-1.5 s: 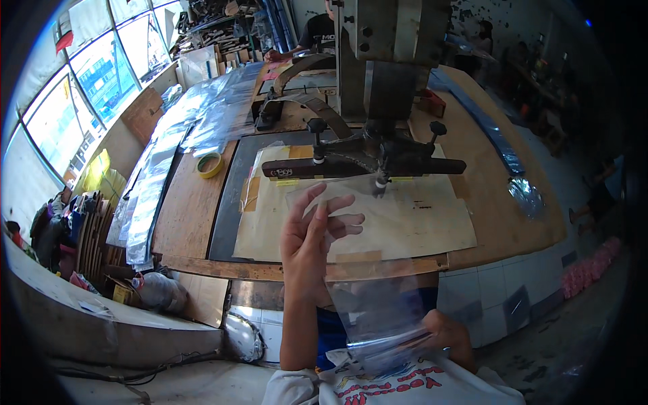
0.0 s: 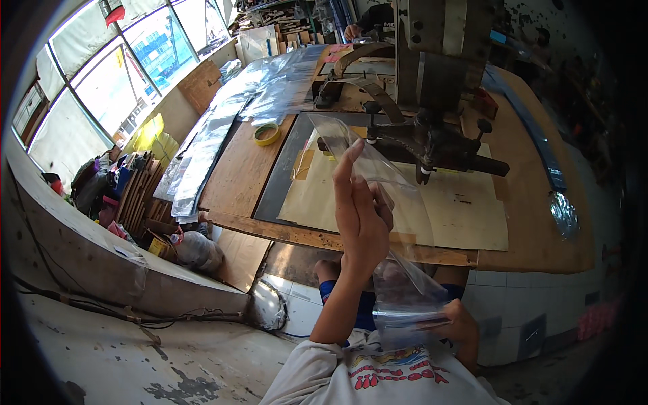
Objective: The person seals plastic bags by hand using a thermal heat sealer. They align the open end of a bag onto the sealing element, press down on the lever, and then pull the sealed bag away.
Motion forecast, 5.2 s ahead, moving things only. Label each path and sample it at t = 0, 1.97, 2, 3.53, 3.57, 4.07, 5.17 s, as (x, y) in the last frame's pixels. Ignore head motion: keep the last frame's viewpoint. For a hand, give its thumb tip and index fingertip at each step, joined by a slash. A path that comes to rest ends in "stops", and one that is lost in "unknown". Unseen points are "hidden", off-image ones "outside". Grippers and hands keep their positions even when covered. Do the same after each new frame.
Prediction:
long clear plastic bags: (397, 233) (502, 249) (501, 249) (399, 280) (397, 280) (388, 285) (402, 244)
left hand: (353, 177)/(352, 144) (412, 281)/(414, 265) (410, 286)/(411, 272) (379, 201)/(400, 195) (384, 208)/(406, 203) (418, 255)/(425, 226) (416, 219)/(405, 188)
right hand: (422, 331)/(418, 320) (545, 215)/(552, 206) (544, 212)/(552, 203) (388, 356)/(392, 348) (389, 360)/(393, 353) (394, 375)/(385, 374) (410, 283)/(412, 275)

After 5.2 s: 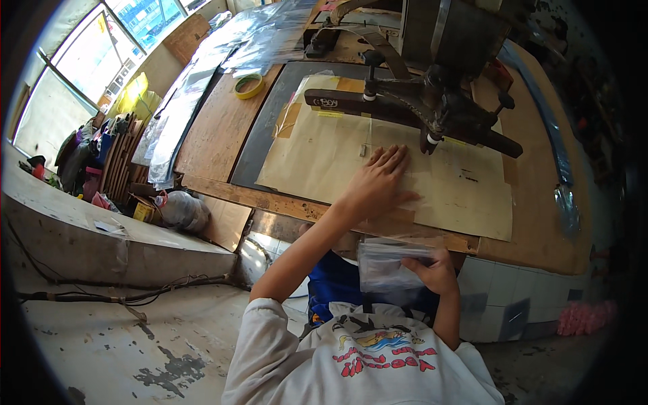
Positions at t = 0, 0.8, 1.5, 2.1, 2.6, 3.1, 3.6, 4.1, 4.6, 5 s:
long clear plastic bags: (397, 218) (390, 218) (401, 205) (397, 214) (399, 206) (396, 207) (394, 190) (407, 196) (396, 195) (394, 194)
left hand: (416, 191)/(405, 155) (411, 195)/(404, 155) (332, 70)/(323, 84) (411, 205)/(412, 157) (414, 192)/(406, 140) (408, 177)/(403, 148) (363, 86)/(377, 84) (372, 101)/(383, 97) (371, 98)/(382, 94) (367, 96)/(372, 92)
right hand: (403, 263)/(405, 253) (394, 270)/(396, 263) (397, 274)/(401, 259) (399, 306)/(403, 291) (403, 290)/(407, 269) (404, 291)/(405, 276) (399, 284)/(401, 269) (416, 307)/(424, 291) (406, 301)/(414, 286) (398, 291)/(401, 273)

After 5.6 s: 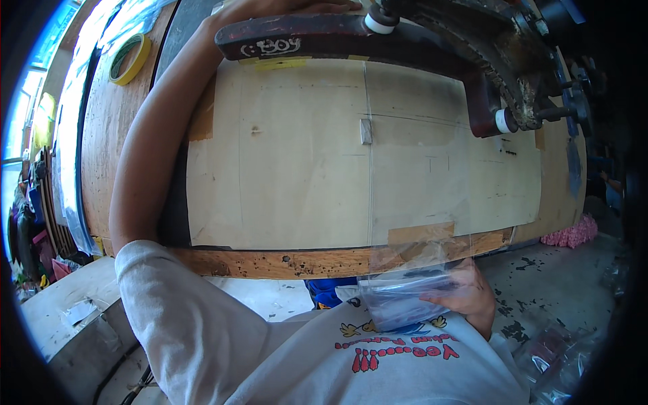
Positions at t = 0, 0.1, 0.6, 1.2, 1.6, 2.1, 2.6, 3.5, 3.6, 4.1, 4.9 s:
left hand: (339, 19)/(348, 10) (340, 19)/(349, 9) (338, 16)/(350, 7) (336, 14)/(351, 4) (338, 15)/(351, 7) (340, 15)/(362, 10) (340, 14)/(357, 9) (335, 10)/(352, 0) (339, 12)/(359, 1) (337, 7)/outside outside
right hand: (421, 301)/(423, 280) (418, 299)/(420, 281) (417, 294)/(420, 278) (416, 288)/(417, 272) (417, 289)/(416, 274) (416, 291)/(415, 271) (416, 292)/(416, 272) (417, 291)/(419, 272) (417, 291)/(418, 274) (419, 294)/(417, 273) (415, 289)/(414, 266)

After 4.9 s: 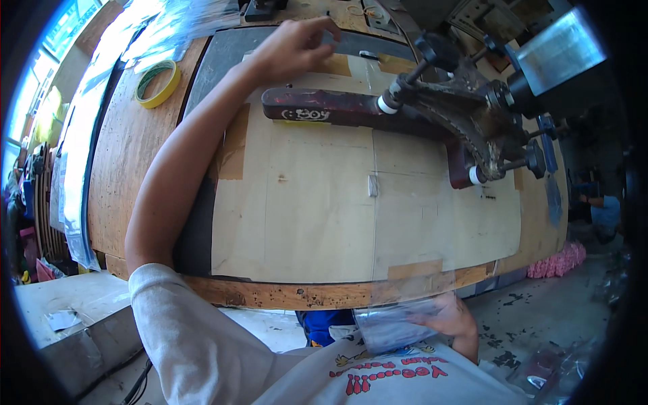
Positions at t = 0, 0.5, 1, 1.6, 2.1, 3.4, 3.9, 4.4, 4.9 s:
long clear plastic bags: (411, 231) (400, 224) stops
left hand: (329, 50)/(335, 38) (282, 46)/(280, 37) (241, 261)/(248, 229) (371, 298)/(382, 277) (370, 305)/(391, 287) (374, 314)/(394, 298) stops

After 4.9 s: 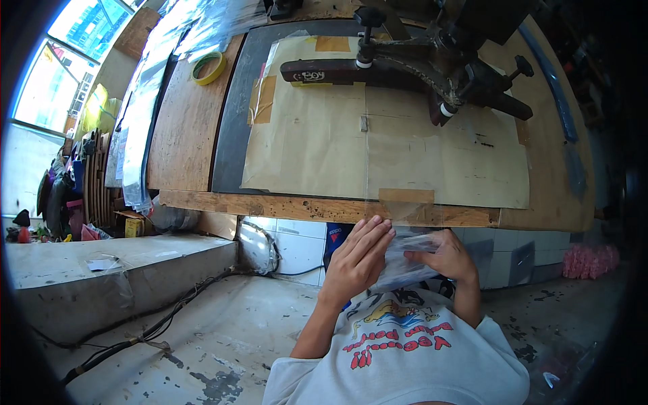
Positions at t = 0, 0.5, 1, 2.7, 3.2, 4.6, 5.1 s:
long clear plastic bags: (401, 170) (402, 171) (403, 170) (560, 287) (555, 288) (507, 307) (495, 329)
left hand: (378, 247)/(392, 231) (377, 250)/(391, 228) (379, 246)/(390, 224) (525, 296)/(537, 260) (526, 279)/(524, 275) (519, 311)/(511, 313) (518, 320)/(509, 323)
right hand: (405, 256)/(407, 242) (404, 254)/(406, 240) (404, 251)/(404, 237) (596, 309)/(599, 301) (597, 295)/(596, 292) (536, 299)/(526, 289) (514, 337)/(502, 330)

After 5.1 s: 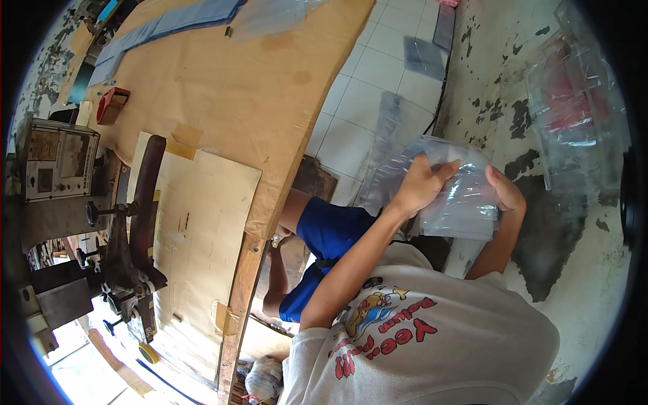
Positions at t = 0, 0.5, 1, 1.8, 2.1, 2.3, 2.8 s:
long clear plastic bags: (456, 187) (430, 112) (425, 95) (361, 137) (361, 137) hidden hidden
left hand: (455, 162)/(453, 175) (370, 181)/(377, 173) (279, 281)/(292, 268) (286, 310)/(290, 306) (297, 351)/(295, 343) (291, 358)/(286, 349) outside
right hand: (484, 160)/(466, 168) (440, 91)/(439, 94) (434, 102)/(432, 106) (343, 176)/(343, 180) (341, 178)/(340, 177) (329, 192)/(327, 189) (301, 333)/(300, 327)

